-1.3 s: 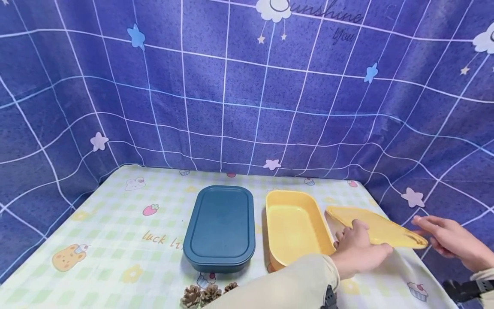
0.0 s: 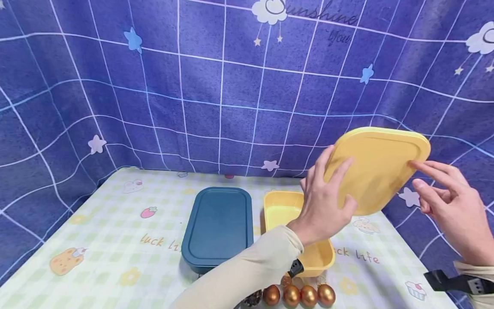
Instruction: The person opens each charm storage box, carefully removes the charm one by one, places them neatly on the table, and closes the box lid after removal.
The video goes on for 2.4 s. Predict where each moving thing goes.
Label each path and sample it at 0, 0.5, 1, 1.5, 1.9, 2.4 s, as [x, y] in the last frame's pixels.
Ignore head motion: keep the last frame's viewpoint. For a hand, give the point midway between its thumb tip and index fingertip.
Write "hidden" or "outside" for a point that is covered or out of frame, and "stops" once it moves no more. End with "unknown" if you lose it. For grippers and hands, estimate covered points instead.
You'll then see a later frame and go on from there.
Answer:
yellow box lid: [376, 170] [326, 191] [300, 221] [299, 225] stops
left hand: [347, 179] [301, 170] [271, 206] [272, 213] [272, 215] [272, 218]
right hand: [406, 172] [350, 175] [309, 199] [304, 205] stops

